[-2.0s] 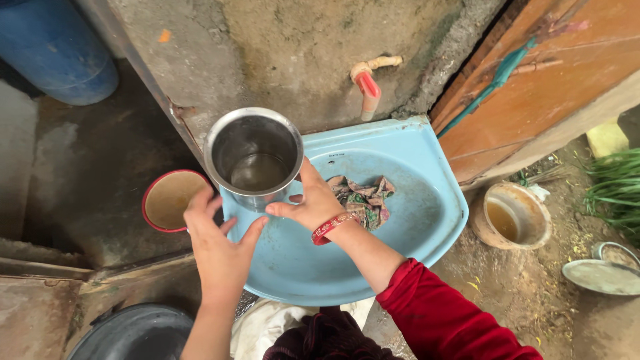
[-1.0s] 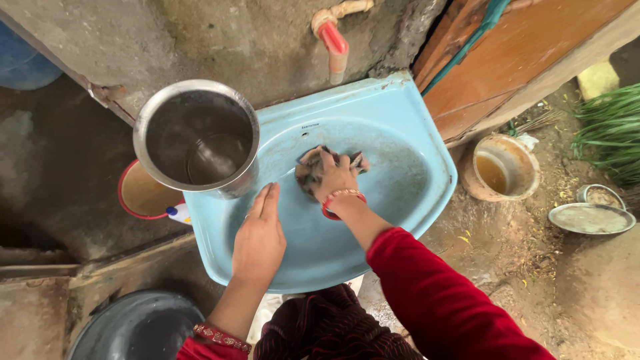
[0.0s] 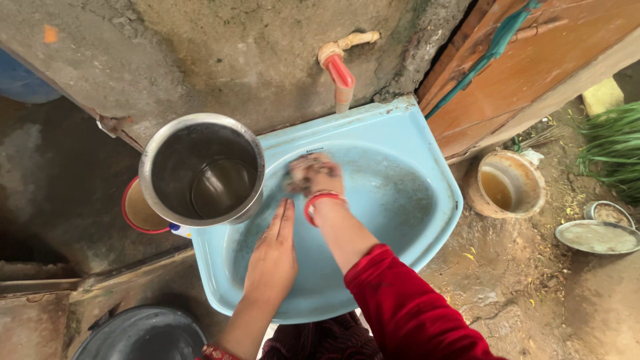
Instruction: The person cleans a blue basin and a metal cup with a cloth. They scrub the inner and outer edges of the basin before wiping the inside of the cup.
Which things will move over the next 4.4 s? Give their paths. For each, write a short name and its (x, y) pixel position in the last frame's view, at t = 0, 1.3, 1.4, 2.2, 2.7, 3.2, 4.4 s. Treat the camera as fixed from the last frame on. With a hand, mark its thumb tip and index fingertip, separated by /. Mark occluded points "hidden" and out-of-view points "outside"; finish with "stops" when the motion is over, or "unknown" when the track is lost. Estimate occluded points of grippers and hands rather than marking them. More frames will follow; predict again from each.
patterned cloth rag: (305, 174) (306, 188) (303, 187) (305, 206) (296, 201) stops
left hand: (285, 246)/(287, 204) (298, 233)/(296, 197) (299, 233)/(296, 196) (307, 245)/(310, 221) (302, 243)/(299, 212) (298, 239)/(296, 222) (295, 233)/(292, 203)
right hand: (313, 166)/(325, 160) (326, 198)/(318, 171) (317, 198)/(315, 168) (324, 216)/(314, 201) (306, 205)/(313, 193) (308, 198)/(312, 188) (296, 213)/(292, 186)

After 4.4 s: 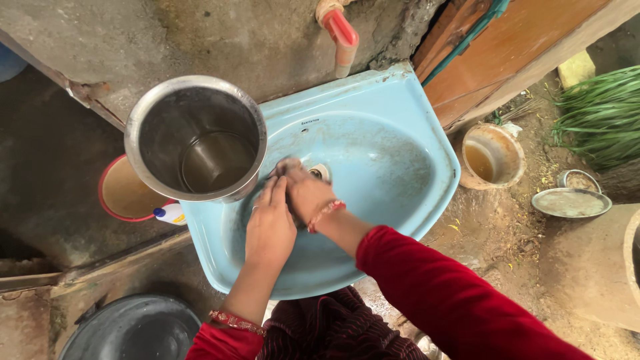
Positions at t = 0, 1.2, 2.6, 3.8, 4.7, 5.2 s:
patterned cloth rag: (286, 175) (303, 167) (301, 181) (293, 180) (287, 215) (285, 195)
left hand: (285, 211)/(279, 180) (268, 205)/(264, 176) (264, 215)/(273, 184) (260, 215)/(270, 186) (254, 212)/(264, 183) (254, 209)/(264, 182)
right hand: (284, 191)/(278, 163) (307, 161)/(317, 146) (282, 213)/(274, 188) (273, 218)/(272, 185) (297, 204)/(277, 196) (266, 215)/(262, 205)

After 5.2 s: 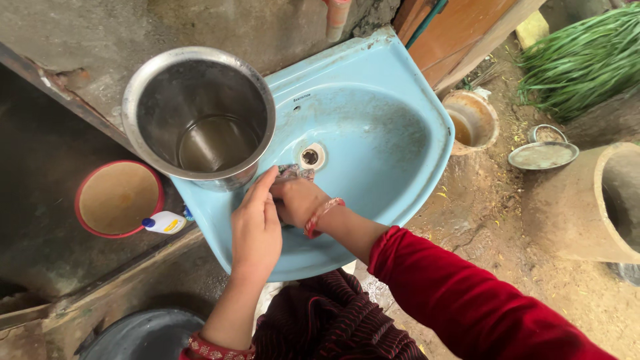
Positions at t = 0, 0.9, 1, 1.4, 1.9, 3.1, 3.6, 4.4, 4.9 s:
patterned cloth rag: (289, 184) (291, 208) (296, 208) (293, 198) (290, 215) (298, 199) (292, 169) (302, 197) hidden
left hand: (267, 197)/(273, 169) (273, 188)/(277, 168) (271, 187)/(277, 168) (265, 185)/(277, 169) (271, 186)/(281, 174) (285, 188)/(289, 174) (301, 197)/(290, 177) (302, 195)/(287, 177) (313, 194)/(302, 175)
right hand: (273, 206)/(268, 197) (280, 225)/(273, 218) (304, 218)/(281, 218) (298, 222)/(284, 212) (285, 220)/(279, 220) (299, 233)/(290, 219) (290, 200)/(273, 183) (317, 212)/(313, 201) (292, 240)/(290, 240)

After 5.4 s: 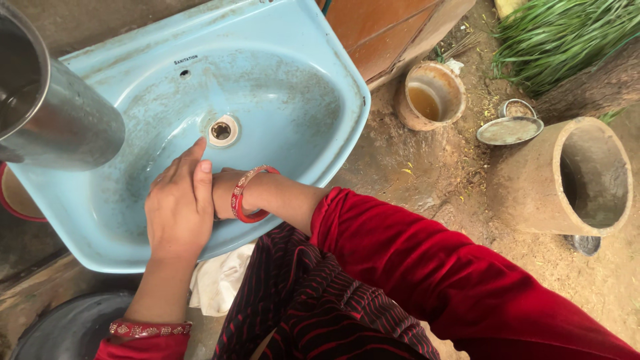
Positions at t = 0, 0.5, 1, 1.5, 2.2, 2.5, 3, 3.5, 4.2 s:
patterned cloth rag: hidden hidden hidden (213, 219) (219, 215) (213, 208) (217, 180) (213, 178) (185, 142)
left hand: (202, 160)/(202, 141) (202, 159)/(201, 140) (204, 158)/(208, 142) (196, 159)/(204, 141) (211, 163)/(215, 148) (213, 165)/(216, 150) (209, 163)/(210, 153) (207, 161)/(208, 152) (203, 157)/(197, 138)
right hand: (203, 212)/(198, 212) (198, 211)/(198, 211) (213, 209)/(215, 211) (216, 222)/(218, 224) (232, 214)/(217, 213) (226, 210)/(216, 203) (229, 208)/(217, 199) (219, 208)/(203, 198) (187, 179)/(186, 172)

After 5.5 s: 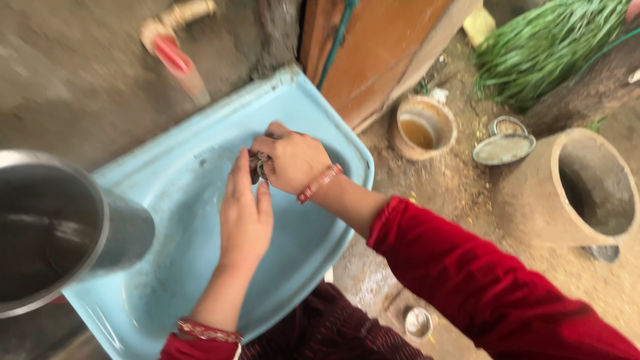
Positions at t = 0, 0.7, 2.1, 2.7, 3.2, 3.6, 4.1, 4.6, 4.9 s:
patterned cloth rag: (260, 165) (248, 114) (274, 88) (275, 87) (276, 87) (277, 89) stops
left hand: (263, 184)/(242, 150) (266, 161)/(240, 114) (276, 148)/(271, 118) (277, 148)/(271, 114) (280, 150)/(273, 120) (284, 154)/(277, 128) (284, 155)/(274, 124) (282, 156)/(276, 128) (282, 156)/(277, 130)
right hand: (265, 169)/(258, 159) (249, 124)/(241, 116) (272, 124)/(264, 105) (275, 123)/(264, 99) (276, 124)/(264, 101) (286, 136)/(266, 101) (288, 146)/(267, 106) (287, 134)/(269, 104) (286, 133)/(269, 104)

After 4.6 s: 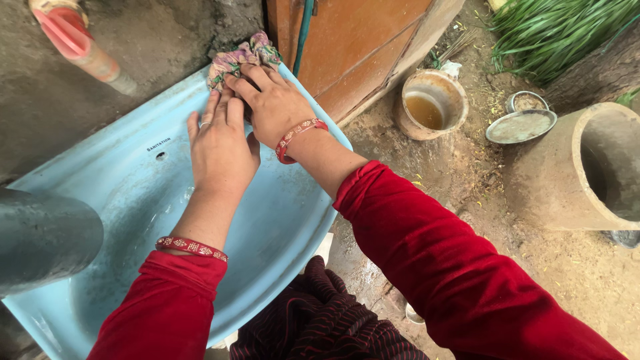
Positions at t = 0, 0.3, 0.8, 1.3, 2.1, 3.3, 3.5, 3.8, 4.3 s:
patterned cloth rag: (242, 61) (241, 62) (243, 58) (243, 59) (240, 51) (264, 63) (263, 65) (270, 74) (292, 99)
left hand: (249, 138)/(238, 107) (249, 138)/(239, 109) (251, 136)/(240, 108) (252, 137)/(242, 109) (266, 120)/(241, 73) (278, 129)/(265, 89) (275, 122)/(267, 86) (277, 126)/(273, 99) (294, 149)/(286, 124)
right hand: (253, 112)/(229, 79) (252, 112)/(229, 79) (248, 111)/(231, 80) (245, 110)/(231, 80) (256, 93)/(244, 69) (266, 101)/(260, 76) (266, 100)/(258, 77) (275, 108)/(266, 84) (301, 139)/(289, 109)

